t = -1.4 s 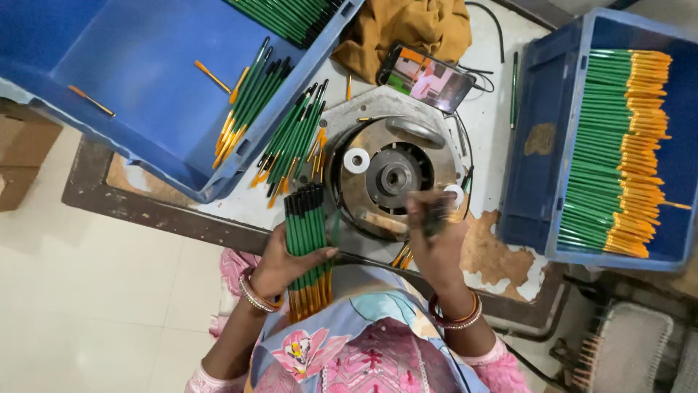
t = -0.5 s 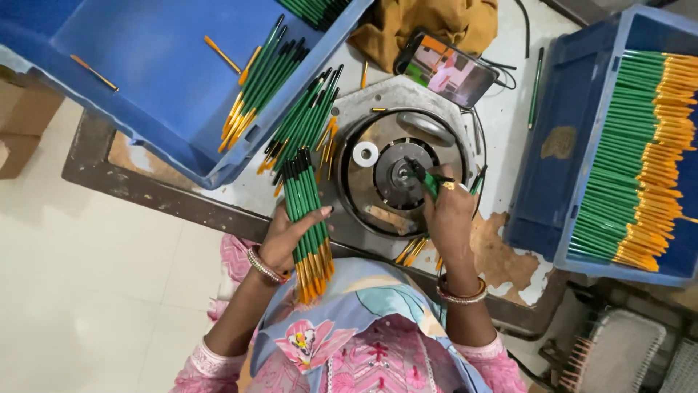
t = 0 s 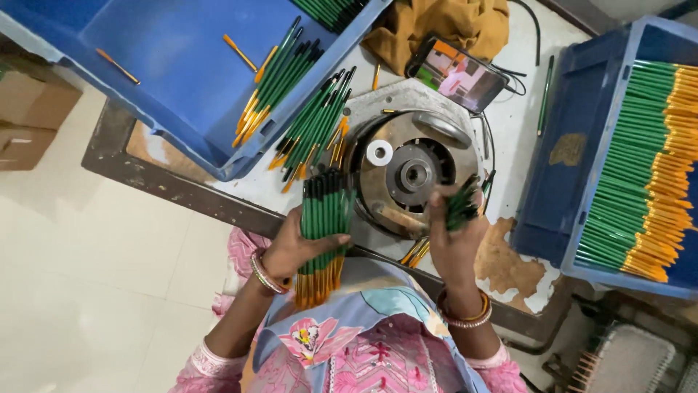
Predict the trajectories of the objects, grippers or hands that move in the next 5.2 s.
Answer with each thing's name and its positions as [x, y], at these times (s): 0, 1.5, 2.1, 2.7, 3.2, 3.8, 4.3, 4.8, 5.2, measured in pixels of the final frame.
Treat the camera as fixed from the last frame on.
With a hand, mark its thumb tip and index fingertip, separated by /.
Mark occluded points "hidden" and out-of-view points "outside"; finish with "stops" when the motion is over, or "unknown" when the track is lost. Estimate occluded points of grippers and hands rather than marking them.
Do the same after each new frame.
handful of green paintbrushes: [460, 204] [432, 217] [432, 187] [429, 177] [514, 200] [432, 184] [455, 206] [530, 220] [432, 184]
left hand: [343, 242]/[338, 229] [349, 240]/[341, 230] [340, 218]/[336, 208] [335, 217]/[330, 207] [340, 219]/[339, 211] [334, 212]/[333, 204] [344, 232]/[338, 218] [334, 218]/[332, 203] [338, 212]/[329, 199]
right hand: [433, 197]/[434, 193] [430, 200]/[438, 191] [436, 200]/[441, 178] [429, 190]/[441, 164] [469, 196]/[475, 194] [433, 195]/[439, 174] [431, 188]/[440, 179] [498, 198]/[509, 199] [433, 198]/[441, 176]

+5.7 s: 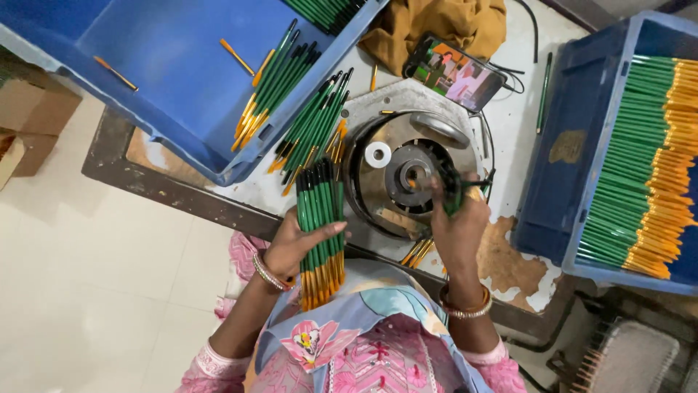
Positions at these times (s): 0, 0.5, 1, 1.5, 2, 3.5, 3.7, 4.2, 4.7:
handful of green paintbrushes: [453, 189] [525, 218] [432, 186] [433, 228] [467, 199] [432, 185] [432, 183] [456, 190] [526, 212]
left hand: [339, 227]/[337, 219] [331, 221]/[330, 195] [329, 209]/[327, 194] [349, 245]/[346, 231] [339, 221]/[338, 212] [342, 219]/[340, 202] [332, 212]/[329, 197] [340, 225]/[341, 218] [336, 218]/[336, 206]
right hand: [428, 194]/[436, 180] [488, 196]/[500, 199] [429, 195]/[435, 178] [421, 207]/[431, 194] [450, 198]/[464, 193] [435, 197]/[449, 170] [431, 198]/[439, 175] [428, 192]/[445, 177] [489, 196]/[496, 197]

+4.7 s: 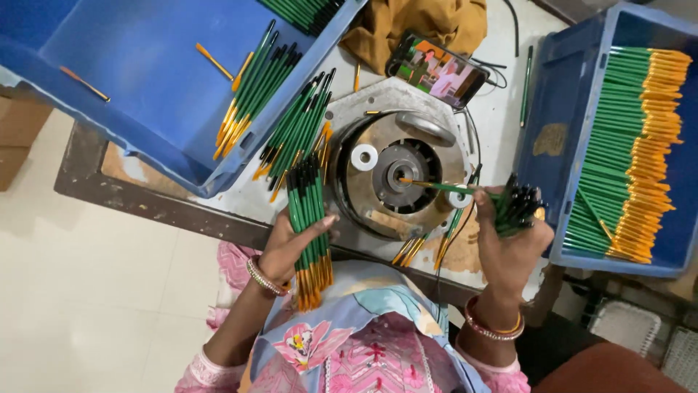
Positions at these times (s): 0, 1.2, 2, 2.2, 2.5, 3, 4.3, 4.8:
bunch of green paintbrushes: [310, 229] [331, 233] [310, 228] [312, 229] [280, 226] [278, 208] [224, 112] [265, 74]
handful of green paintbrushes: [516, 207] [403, 229] [413, 182] [413, 179] [460, 195] [594, 183] hidden hidden
small pile of green paintbrushes: [254, 91] [254, 91] [254, 91] [254, 91] [254, 91] [254, 91] hidden [268, 77]
left hand: [327, 221]/[326, 209] [355, 245]/[355, 218] [329, 218]/[321, 197] [331, 227]/[328, 206] [298, 215]/[292, 206] [295, 203]/[293, 194] [261, 97]/[248, 66] [273, 71]/[257, 57]
right hand: [479, 193]/[485, 194] [390, 236]/[395, 215] [415, 192]/[423, 178] [411, 187]/[422, 171] [453, 209]/[471, 184] [570, 183]/[605, 156] unknown

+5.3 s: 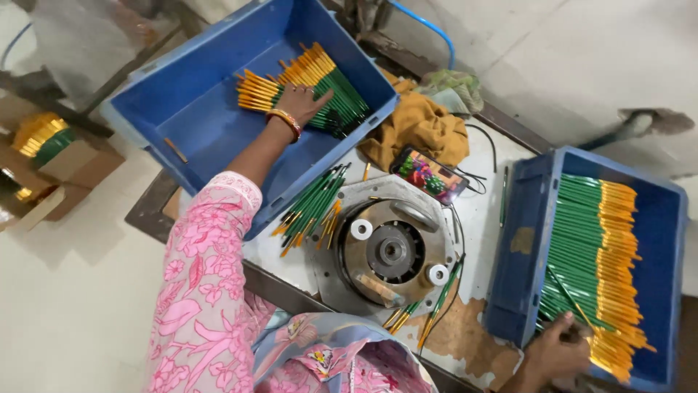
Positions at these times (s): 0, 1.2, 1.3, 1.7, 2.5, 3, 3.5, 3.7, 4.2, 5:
bunch of green paintbrushes: [292, 103] [252, 140] [242, 144] [252, 164] [263, 195] [325, 295] [312, 282] [296, 282] [307, 288] [327, 283]
small bunch of green paintbrushes: hidden hidden hidden hidden hidden hidden hidden [453, 255] [411, 256] [398, 282]
left hand: [315, 103]/[329, 93] [275, 134]/[267, 117] [266, 139]/[259, 124] [270, 165]/[260, 146] [249, 163]/[252, 152] [334, 276]/[337, 247] [331, 282]/[327, 259] [305, 258]/[307, 249] [322, 271]/[319, 261] [341, 297]/[341, 259]
right hand: [568, 314]/[562, 326] [561, 320]/[553, 328] [559, 323]/[555, 330] [560, 319]/[556, 324] [559, 311]/[567, 315] [323, 258]/[324, 234] [381, 267]/[387, 260] [474, 255]/[469, 256] [409, 257]/[409, 254] [386, 277]/[389, 268]

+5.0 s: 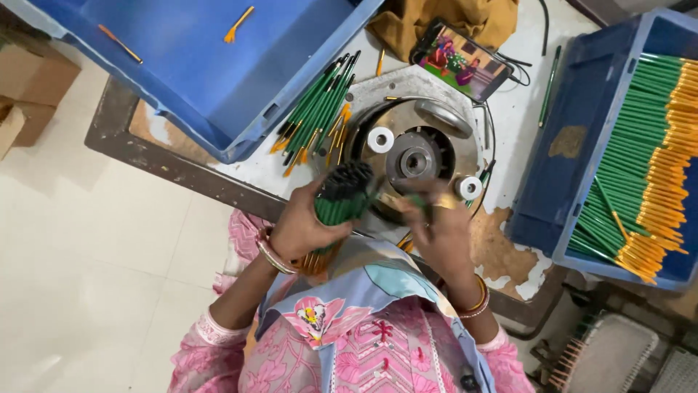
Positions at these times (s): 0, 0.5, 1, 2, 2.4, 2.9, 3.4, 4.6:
bunch of green paintbrushes: [336, 210] [305, 213] [308, 212] [318, 212] [310, 210] [343, 213] [314, 208] [312, 209]
small bunch of green paintbrushes: [420, 203] [467, 187] [432, 171] [439, 170] [436, 169] [393, 213] [433, 174] [528, 207]
left hand: [354, 224]/[351, 181] [313, 185]/[312, 176] [320, 188]/[316, 182] [330, 194]/[326, 186] [319, 186]/[317, 179] [355, 231]/[347, 180] [330, 189]/[321, 173] [323, 183]/[325, 169]
right hand: [405, 198]/[408, 187] [469, 190]/[468, 179] [431, 179]/[434, 163] [443, 181]/[446, 169] [430, 174]/[438, 165] [399, 206]/[407, 197] [436, 183]/[442, 166] [505, 188]/[506, 194]

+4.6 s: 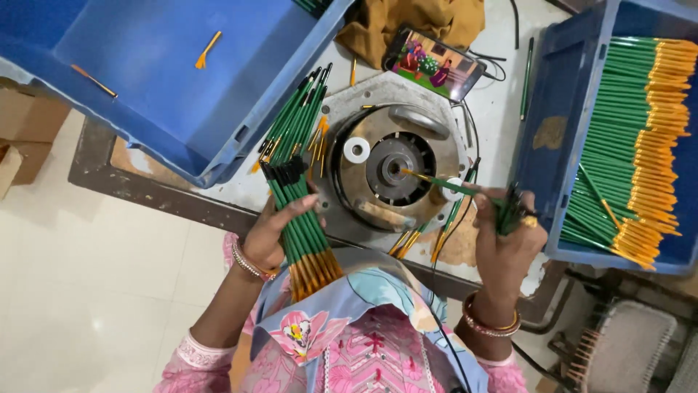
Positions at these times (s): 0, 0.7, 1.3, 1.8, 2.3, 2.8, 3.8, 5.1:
bunch of green paintbrushes: [300, 227] [306, 225] [304, 228] [298, 228] [306, 230] [305, 227] [315, 229] [309, 234]
small bunch of green paintbrushes: [508, 210] [406, 173] [504, 192] [415, 178] [435, 190] [496, 212] [399, 218] [436, 201]
left hand: [308, 201]/[311, 186] [322, 212]/[316, 203] [323, 214]/[318, 207] [311, 209]/[307, 198] [326, 225]/[319, 200] [313, 205]/[316, 194] [336, 237]/[330, 204] [333, 234]/[325, 216]
right hand: [484, 192]/[486, 198] [409, 182]/[411, 174] [472, 185]/[471, 184] [416, 190]/[422, 171] [409, 195]/[415, 181] [467, 189]/[475, 192] [397, 201]/[405, 193] [399, 194]/[411, 188]

